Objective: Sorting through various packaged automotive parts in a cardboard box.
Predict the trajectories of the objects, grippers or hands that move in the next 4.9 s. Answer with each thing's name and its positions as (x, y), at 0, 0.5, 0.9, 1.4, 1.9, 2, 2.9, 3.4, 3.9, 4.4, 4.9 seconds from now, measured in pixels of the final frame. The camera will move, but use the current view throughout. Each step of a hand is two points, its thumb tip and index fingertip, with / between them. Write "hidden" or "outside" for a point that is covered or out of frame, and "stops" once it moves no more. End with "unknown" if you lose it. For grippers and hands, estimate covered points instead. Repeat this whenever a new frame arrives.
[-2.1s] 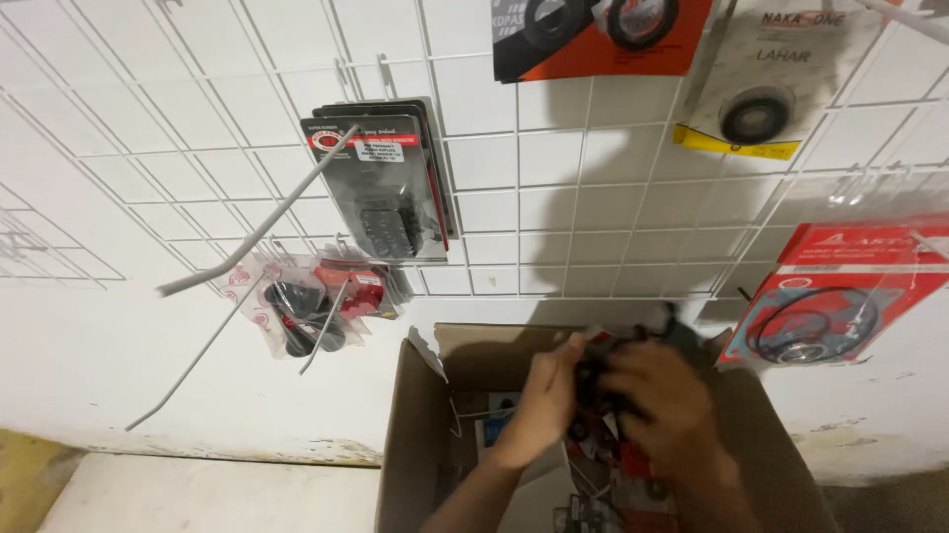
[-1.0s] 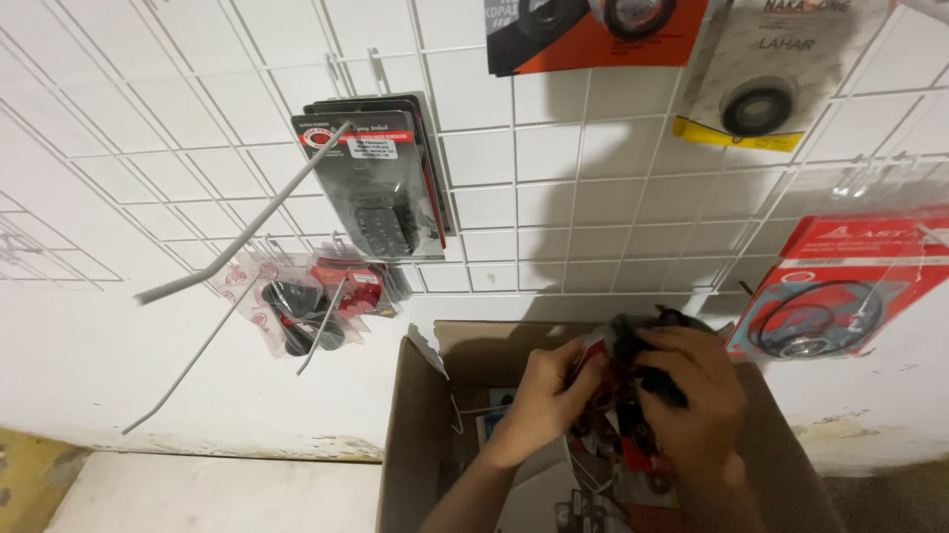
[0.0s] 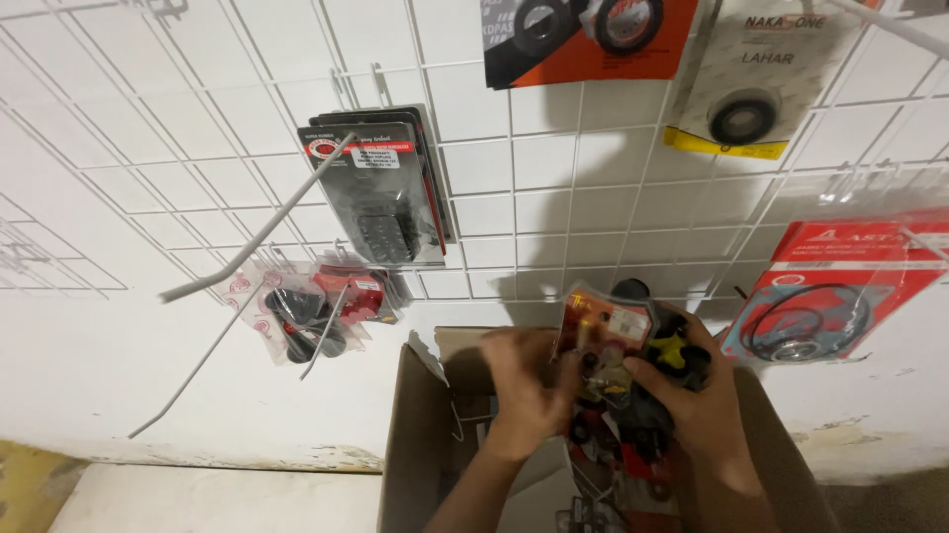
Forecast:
red and clear blister packs of rollers: (601, 348) (584, 344) (558, 345) (549, 361) (554, 357) (563, 343) (568, 372) (606, 339) (589, 331) (579, 371) (580, 347)
dark grey and yellow cloth: (661, 358) (573, 388) (581, 410) (646, 328) (628, 349) (640, 335) (607, 345) (571, 400) (574, 365) (630, 325) (581, 379)
left hand: (574, 355)/(565, 337) (568, 345)/(567, 337) (542, 333)/(554, 326) (514, 323)/(537, 330) (537, 299)/(564, 310) (536, 294)/(564, 308) (558, 302)/(593, 297) (574, 342)/(565, 298) (561, 340)/(554, 309) (572, 323)/(592, 331) (551, 321)/(562, 303)
right hand: (631, 374)/(652, 307) (577, 419)/(565, 391) (572, 417)/(567, 387) (655, 352)/(667, 304) (626, 355)/(630, 306) (639, 341)/(656, 295) (609, 369)/(610, 327) (574, 425)/(564, 403) (588, 399)/(572, 367) (627, 359)/(623, 323) (590, 429)/(585, 378)

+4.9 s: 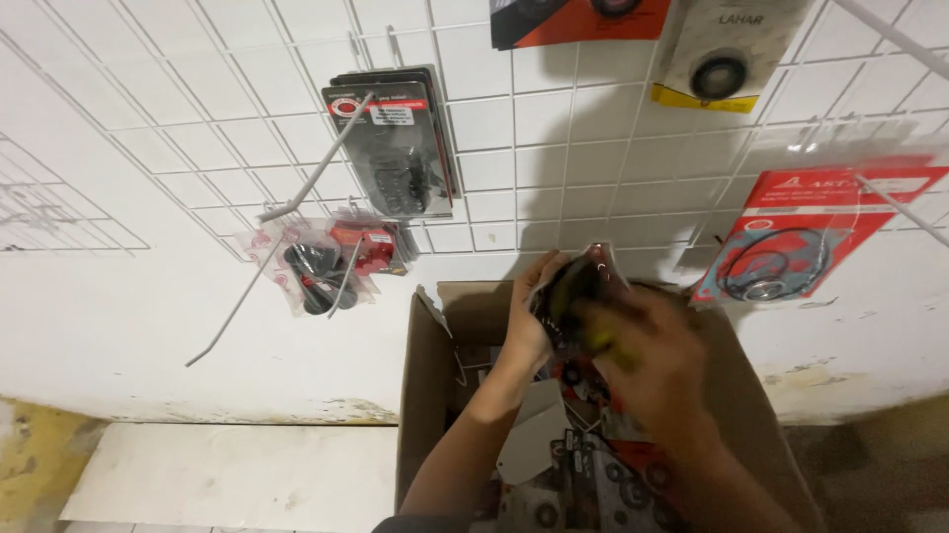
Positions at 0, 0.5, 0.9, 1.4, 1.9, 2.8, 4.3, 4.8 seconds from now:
red and clear blister packs of rollers: (584, 290) (576, 291) (567, 299) (558, 308) (574, 290) (582, 323) (606, 296) (592, 321)
dark grey and yellow cloth: (586, 314) (564, 338) (585, 325) (608, 309) (561, 339) (620, 284) (585, 330) (627, 297)
left hand: (557, 265)/(567, 251) (555, 271)/(562, 258) (570, 279)/(582, 260) (569, 287)/(570, 260) (565, 294)/(559, 257) (577, 272)/(593, 266) (581, 273)/(584, 298) (599, 278)/(618, 291)
right hand: (594, 358)/(590, 311) (589, 383)/(570, 340) (603, 367)/(587, 324) (623, 349)/(614, 309) (587, 376)/(560, 343) (635, 316)/(626, 290) (593, 366)/(589, 321) (642, 323)/(636, 287)

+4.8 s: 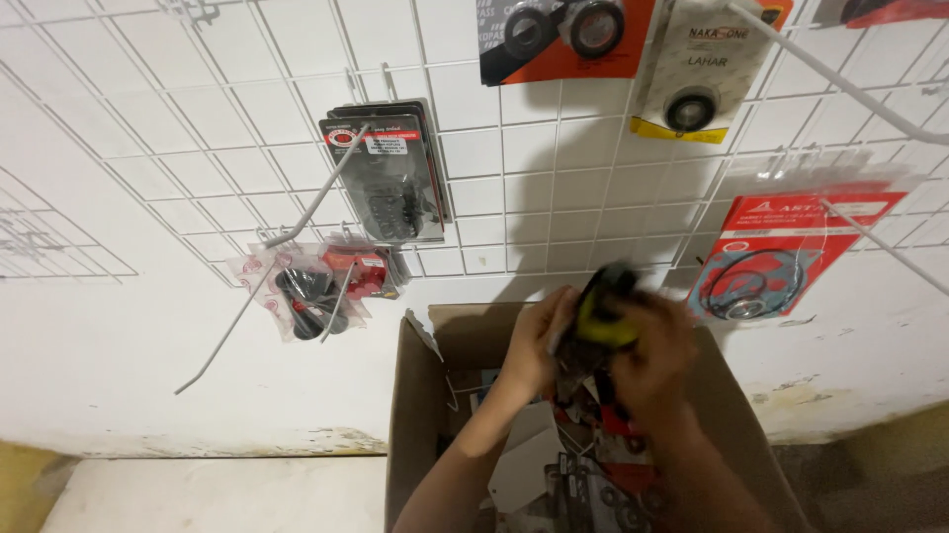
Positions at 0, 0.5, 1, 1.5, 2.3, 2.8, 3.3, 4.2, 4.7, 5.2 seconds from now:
red and clear blister packs of rollers: (572, 338) (582, 331) (551, 284) (551, 276) (550, 286) (548, 276) (572, 301) (600, 320) (605, 340) (603, 320)
dark grey and yellow cloth: (605, 314) (617, 311) (600, 310) (636, 297) (599, 292) (584, 316) (611, 304) (646, 303) (635, 310) (664, 302)
left hand: (577, 295)/(597, 308) (569, 291)/(576, 319) (563, 283)/(546, 288) (497, 267)/(540, 249) (519, 270)/(552, 260) (503, 259)/(552, 249) (554, 267)/(571, 263) (595, 271)/(601, 272) (608, 291)/(604, 281) (580, 285)/(588, 281)
right hand: (620, 339)/(613, 304) (618, 326)/(614, 292) (561, 350)/(594, 285) (616, 287)/(633, 275) (599, 311)/(606, 291) (579, 353)/(581, 323) (627, 326)/(593, 316) (664, 318)/(635, 310) (648, 324)/(617, 320) (672, 326)/(651, 308)

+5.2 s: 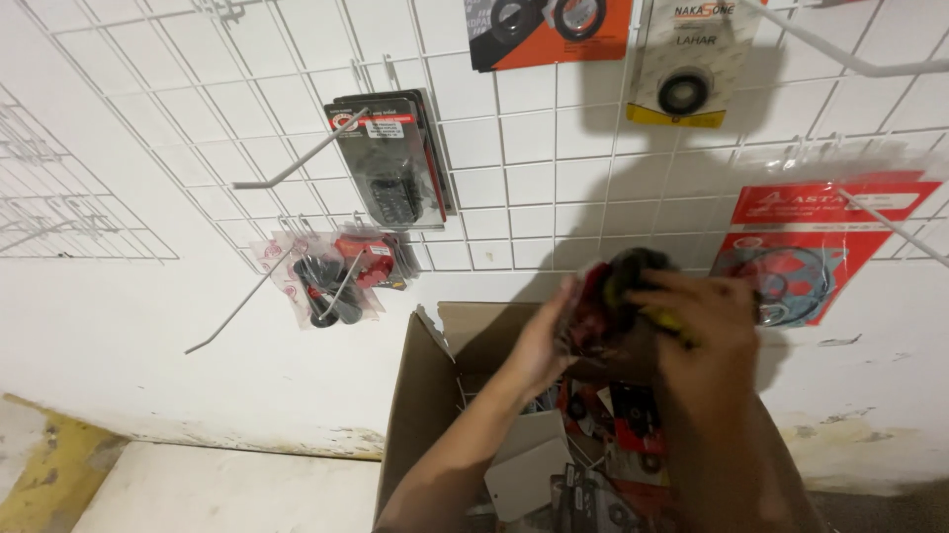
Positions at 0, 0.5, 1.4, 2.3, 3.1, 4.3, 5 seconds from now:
red and clear blister packs of rollers: (590, 314) (591, 310) (589, 316) (546, 290) (568, 299) (600, 304) (598, 304)
dark grey and yellow cloth: (644, 293) (668, 284) (634, 301) (601, 332) (610, 341) (605, 336) (597, 336)
left hand: (563, 275)/(582, 277) (562, 265)/(580, 269) (563, 294)/(587, 279) (484, 273)/(567, 252) (509, 272)/(592, 255) (565, 271)/(591, 268) (556, 284)/(588, 286)
right hand: (654, 319)/(628, 298) (674, 299)/(659, 285) (656, 340)/(626, 309) (640, 355)/(600, 348) (656, 376)/(614, 352) (633, 356)/(593, 355) (622, 360)/(577, 314)

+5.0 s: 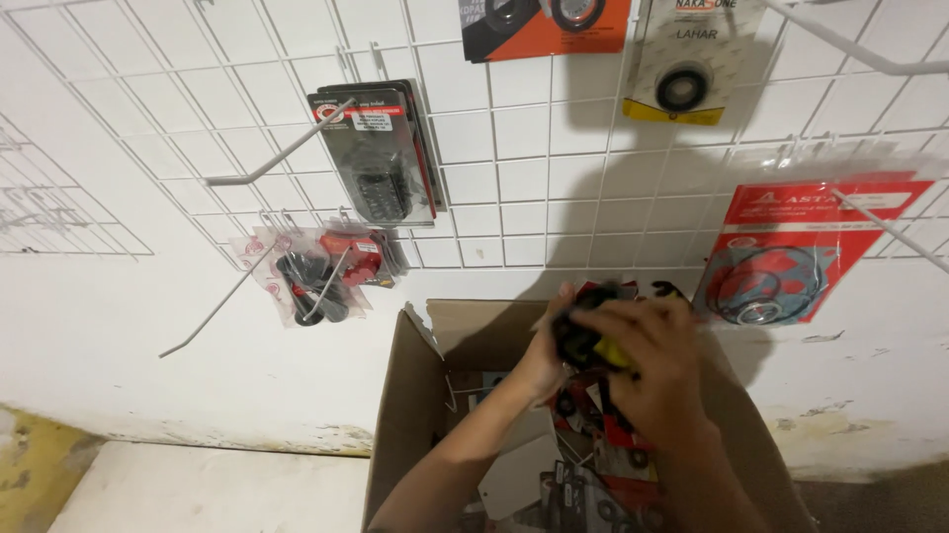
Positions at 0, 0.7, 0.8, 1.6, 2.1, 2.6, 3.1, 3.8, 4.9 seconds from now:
red and clear blister packs of rollers: (596, 302) (602, 332) (590, 345) (608, 350) (609, 340) (606, 343) (597, 353) (583, 329) (588, 311)
dark grey and yellow cloth: (596, 335) (651, 304) (617, 328) (640, 309) (647, 302) (657, 305) (632, 303) (614, 317) (611, 325)
left hand: (554, 281)/(585, 284) (580, 265)/(609, 278) (578, 276)/(606, 288) (598, 299)/(618, 295) (603, 272)/(623, 275) (599, 268)/(614, 287) (585, 294)/(612, 313) (573, 273)/(596, 294) (566, 283)/(573, 294)
right hand: (621, 358)/(576, 312) (659, 325)/(639, 278) (631, 352)/(598, 304) (646, 324)/(631, 291) (657, 317)/(641, 287) (665, 309)/(630, 287) (646, 334)/(594, 326) (631, 337)/(586, 335) (621, 339)/(576, 335)

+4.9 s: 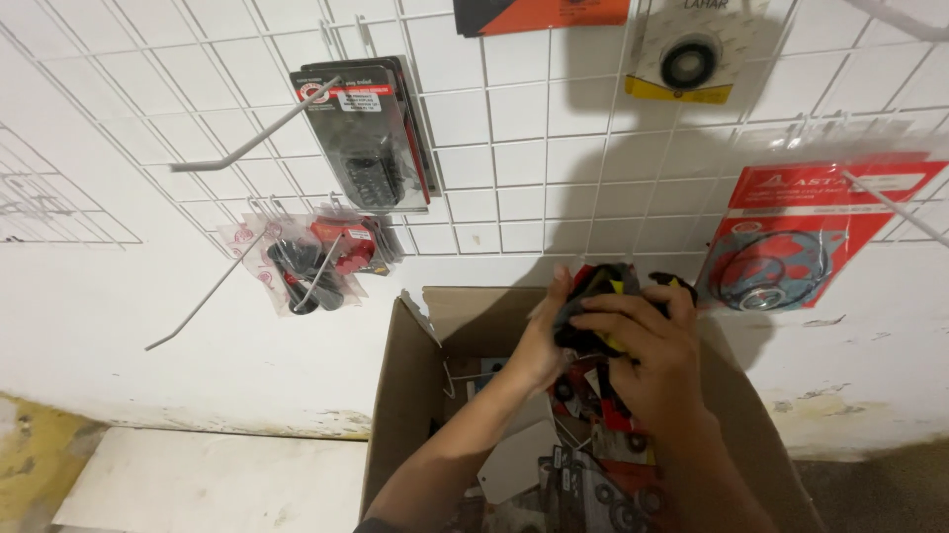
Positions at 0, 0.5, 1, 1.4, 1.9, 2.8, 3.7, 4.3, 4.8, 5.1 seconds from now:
red and clear blister packs of rollers: (584, 296) (588, 308) (545, 278) (546, 275) (555, 278) (596, 309) (606, 314) (549, 261) (497, 280) (367, 328)
dark grey and yellow cloth: (608, 311) (633, 290) (594, 313) (586, 324) (584, 332) (647, 293) (668, 289) (590, 376) (519, 417) (519, 417)
left hand: (561, 268)/(569, 279) (577, 260)/(559, 270) (506, 230)/(575, 239) (508, 240)/(561, 245) (505, 244)/(572, 242) (561, 252)/(585, 242) (577, 289)/(619, 271) (524, 241)/(540, 242) (484, 267)/(483, 278) (340, 317)/(313, 312)
right hand: (618, 325)/(572, 322) (652, 304)/(625, 269) (590, 334)/(554, 336) (588, 348)/(548, 347) (597, 352)/(553, 357) (667, 305)/(624, 274) (673, 303)/(664, 262) (608, 351)/(577, 324) (545, 274)/(538, 255) (410, 325)/(408, 308)

